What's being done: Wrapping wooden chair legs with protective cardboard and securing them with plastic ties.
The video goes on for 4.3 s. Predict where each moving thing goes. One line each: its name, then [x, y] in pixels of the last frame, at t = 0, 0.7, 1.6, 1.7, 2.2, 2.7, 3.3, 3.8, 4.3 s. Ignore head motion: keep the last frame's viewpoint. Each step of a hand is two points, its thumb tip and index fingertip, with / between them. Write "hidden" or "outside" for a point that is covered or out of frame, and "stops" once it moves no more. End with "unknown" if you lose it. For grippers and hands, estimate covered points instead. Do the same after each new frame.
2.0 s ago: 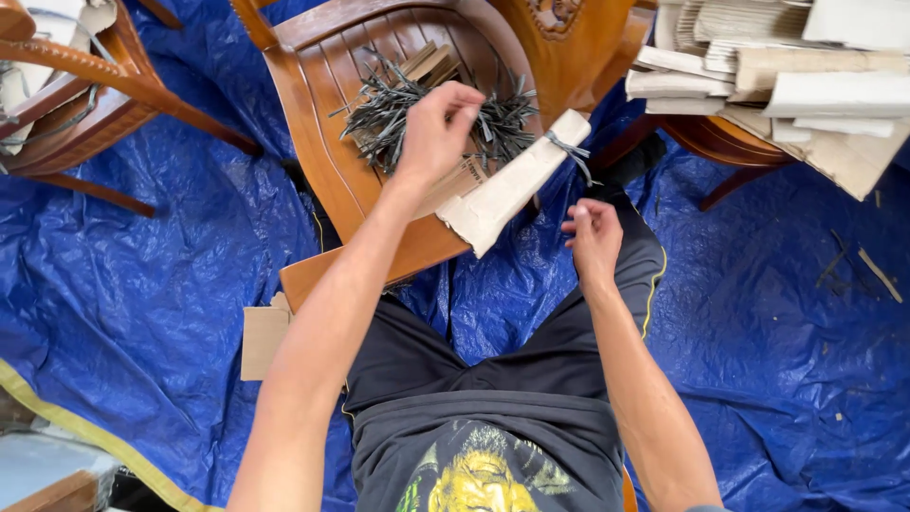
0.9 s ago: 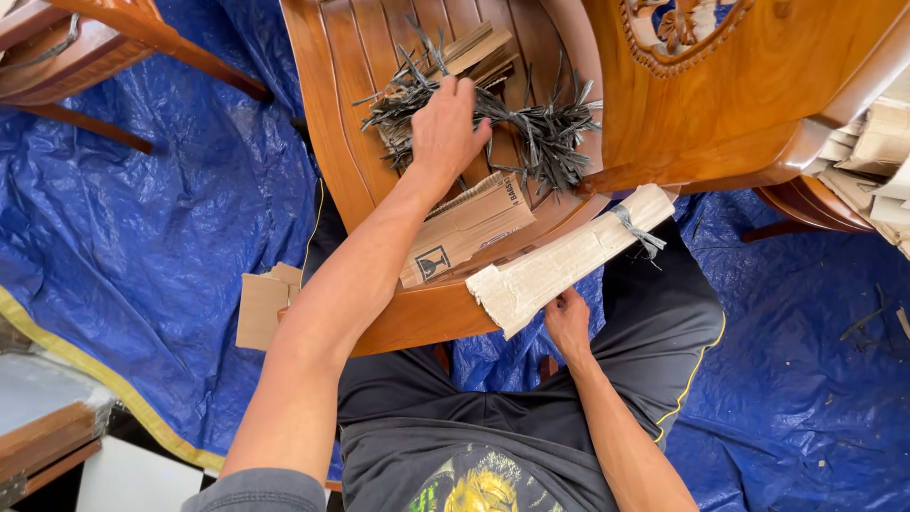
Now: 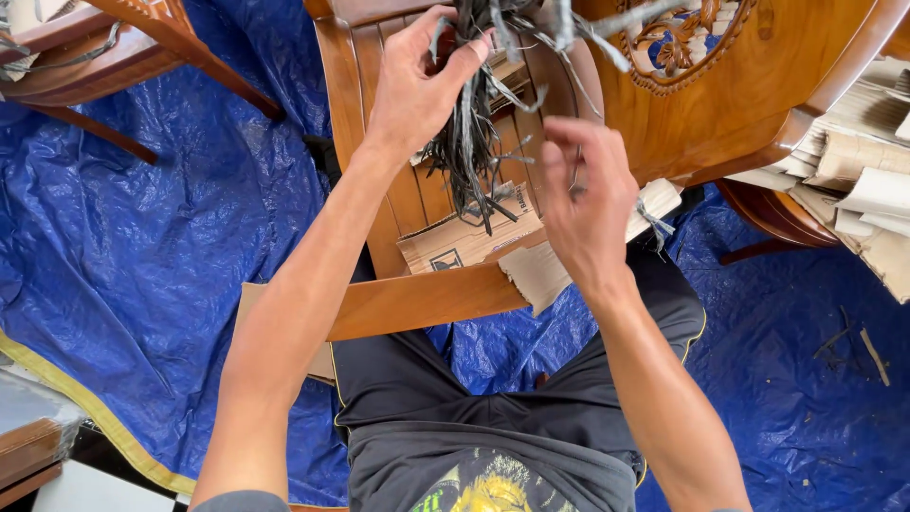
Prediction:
bundle of grey plastic ties: [476, 57] [460, 81] [500, 96] stops
grey plastic tie strip: hidden [659, 296] [593, 213] [595, 213] [614, 240] [623, 240] [664, 230] [638, 242] [618, 228]
left hand: [481, 46]/[484, 38] [451, 11]/[443, 21] [580, 209]/[570, 206] [580, 201]/[576, 199] [618, 182]/[612, 178] [639, 248]/[643, 231] [739, 243]/[740, 219] [652, 209]/[614, 228] [618, 168]/[618, 177]
right hand: [546, 144]/[551, 131] [664, 338]/[650, 343] [611, 229]/[603, 223] [612, 236]/[602, 245] [631, 274]/[634, 260] [637, 258]/[625, 246] [650, 230]/[632, 235] [646, 236]/[660, 238] [628, 261]/[629, 265]

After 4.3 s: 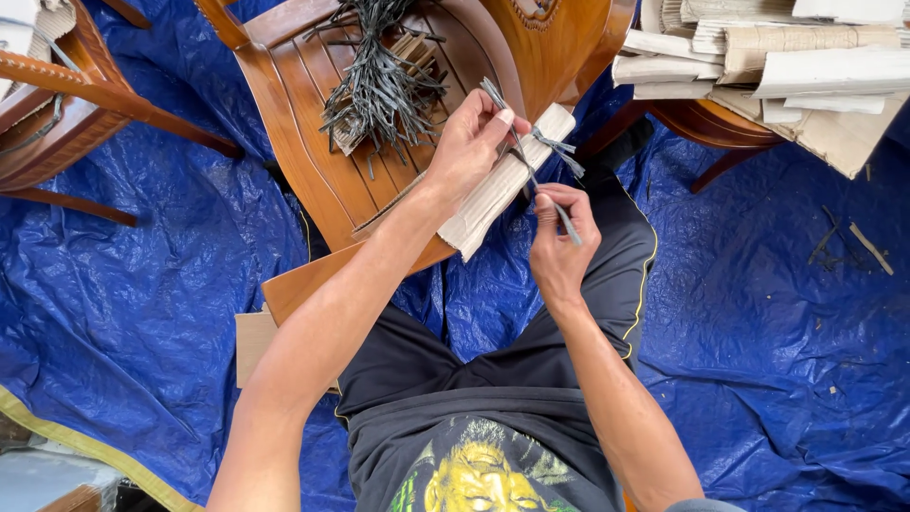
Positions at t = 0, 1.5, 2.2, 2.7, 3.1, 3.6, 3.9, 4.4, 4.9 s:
bundle of grey plastic ties: [375, 68] [375, 68] [375, 68] [375, 68] [375, 68] [375, 68] [373, 72] [381, 75] [393, 41]
grey plastic tie strip: [529, 168] [553, 166] [526, 173] [545, 166] [534, 168] [552, 181] stops
left hand: [507, 110]/[512, 118] [537, 191]/[539, 176] [524, 171]/[546, 142] [528, 158]/[542, 153] [517, 144]/[507, 140] [421, 126]/[423, 114] [362, 88]/[352, 84] [396, 67]/[349, 57] [387, 59]/[397, 60]
right hand: [536, 193]/[540, 197] [548, 163]/[544, 162] [531, 171]/[534, 164] [538, 162]/[551, 161] [541, 185]/[550, 188] [513, 250]/[516, 253] [500, 273]/[504, 276] [494, 296]/[497, 288] [449, 152]/[432, 159]

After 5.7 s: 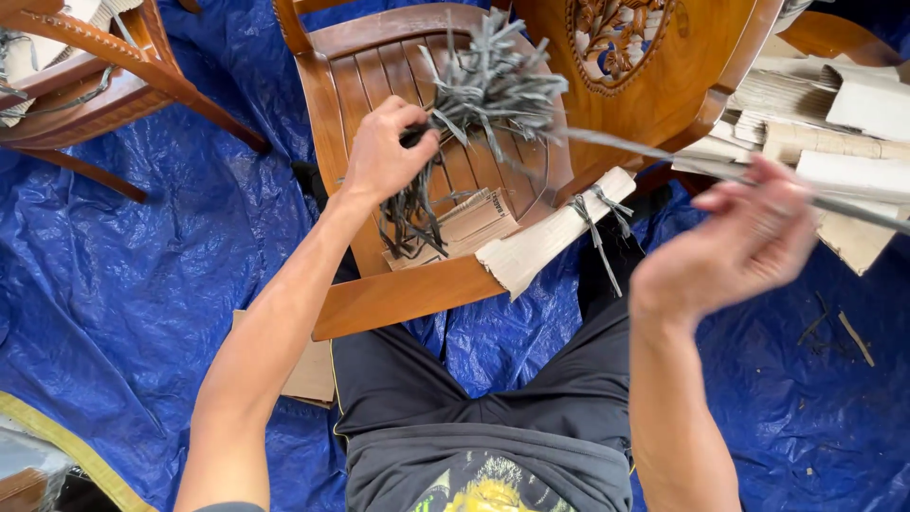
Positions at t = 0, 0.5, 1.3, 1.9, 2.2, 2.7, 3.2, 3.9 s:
bundle of grey plastic ties: [452, 128] [448, 185] stops
grey plastic tie strip: [725, 171] [578, 316] [555, 254] [573, 266] [580, 262] [598, 273] [576, 270] [588, 277]
left hand: [437, 138]/[427, 128] [571, 286]/[550, 222] [564, 218]/[555, 221] [577, 213]/[569, 213] [578, 236]/[578, 229] [594, 309]/[605, 304] [577, 250]/[594, 245] [587, 251]/[574, 254]
right hand: [795, 192]/[756, 175] [584, 308]/[573, 309] [553, 241]/[550, 238] [584, 288]/[577, 273] [594, 273]/[587, 262] [583, 260]/[595, 251] [577, 276]/[568, 267] [585, 269]/[598, 275]

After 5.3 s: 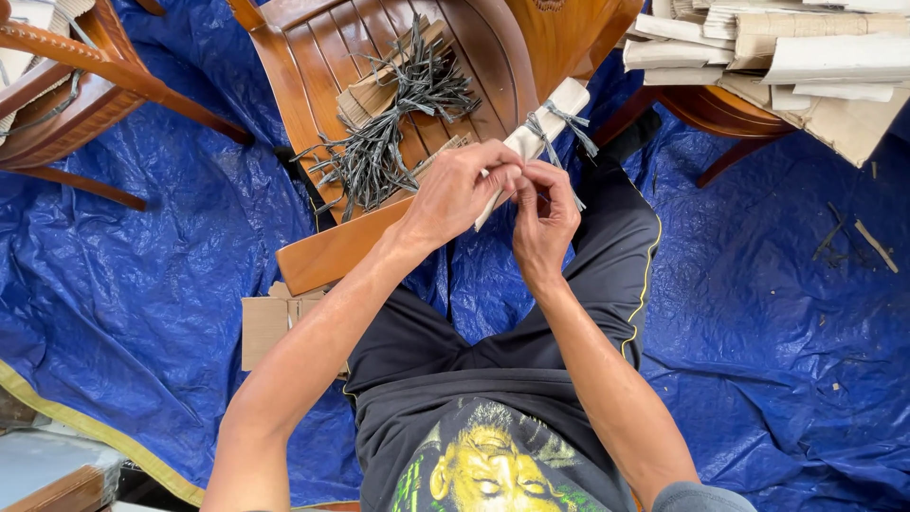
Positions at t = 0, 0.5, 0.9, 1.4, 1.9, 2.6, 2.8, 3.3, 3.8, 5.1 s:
bundle of grey plastic ties: [394, 117] [394, 117] [394, 117] [394, 117] [394, 117] [394, 117] [385, 131] [390, 130] [398, 52] [411, 74]
grey plastic tie strip: [518, 174] [527, 177] [518, 166] [530, 167] [536, 179] [529, 188] stops
left hand: [509, 171]/[511, 162] [536, 171]/[538, 163] [511, 174]/[534, 145] [521, 159]/[530, 148] [524, 172]/[516, 167] [438, 113]/[434, 106] [406, 134]/[379, 108] [402, 139]/[391, 125] [406, 87]/[416, 36] [401, 85]/[424, 31]
right hand: [522, 176]/[523, 172] [516, 178]/[523, 175] [526, 176]/[527, 172] [526, 166]/[538, 168] [532, 175]/[543, 178] [520, 240]/[525, 240] [502, 260]/[507, 260] [415, 355]/[426, 358] [534, 5]/[536, 18] outside

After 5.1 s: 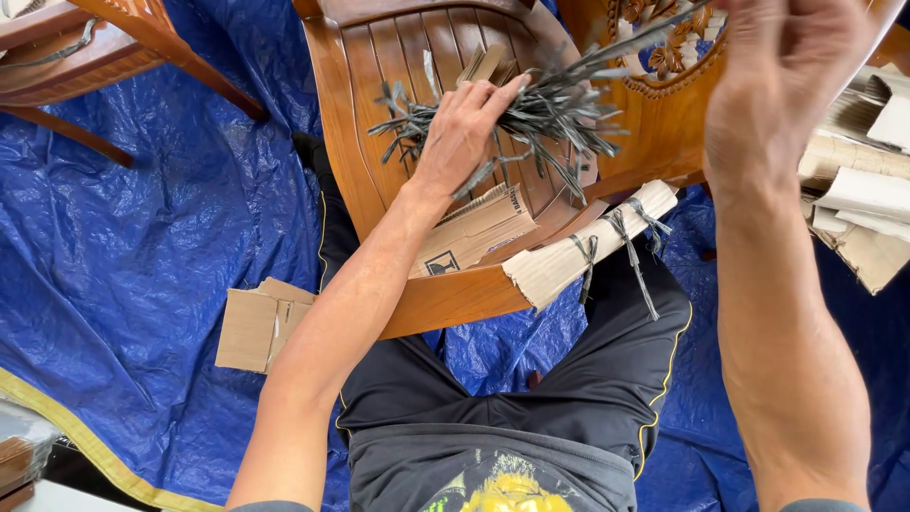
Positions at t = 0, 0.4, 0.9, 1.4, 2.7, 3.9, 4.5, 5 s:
bundle of grey plastic ties: [505, 117] [445, 133] [465, 168] stops
grey plastic tie strip: [647, 31] [687, 104] [762, 338] [567, 383] [560, 260] [587, 272] [582, 296] [595, 302]
left hand: [478, 114]/[521, 70] [447, 146]/[445, 100] [685, 374]/[705, 366] [586, 290]/[576, 234] [572, 207]/[569, 206] [598, 283]/[595, 271] [596, 271]/[587, 274] [597, 274]/[562, 277]
right hand: outside outside/[877, 281] [792, 354]/[735, 324] [602, 341]/[600, 342] [567, 288]/[555, 297] [602, 274]/[597, 267] [595, 292]/[598, 281] [585, 289]/[602, 292]

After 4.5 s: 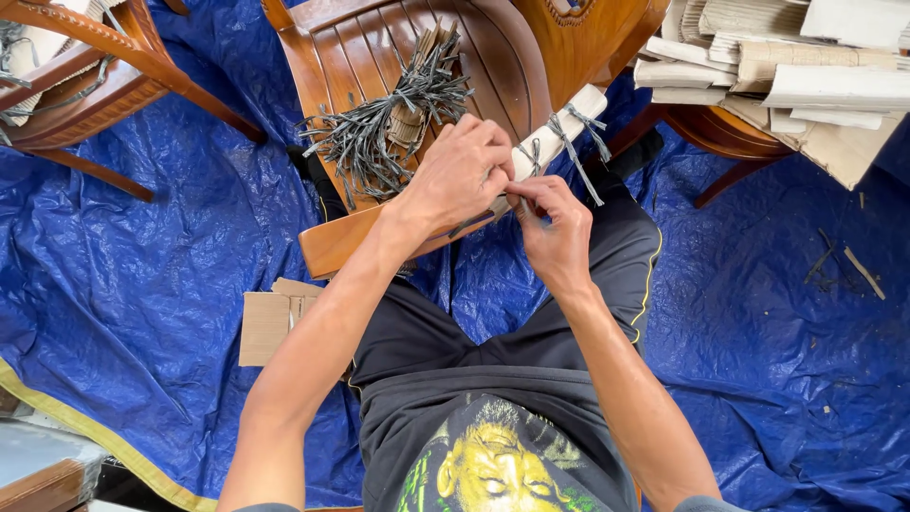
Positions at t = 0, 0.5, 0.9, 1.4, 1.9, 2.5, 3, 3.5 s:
grey plastic tie strip: [500, 202] [518, 210] [512, 195] [511, 193] [527, 186] [500, 182] [503, 188] [509, 189]
left hand: [503, 173]/[500, 180] [512, 181]/[488, 196] [495, 147]/[493, 159] [489, 128]/[486, 145] [518, 194]/[505, 191] [507, 144]/[497, 151] [484, 118]/[480, 126] [532, 190]/[530, 180]
right hand: [513, 199]/[512, 186] [506, 199]/[518, 195] [519, 207]/[524, 209] [534, 220]/[530, 226] [519, 196]/[524, 190] [510, 199]/[512, 187] [525, 200]/[519, 200] [506, 200]/[509, 193]

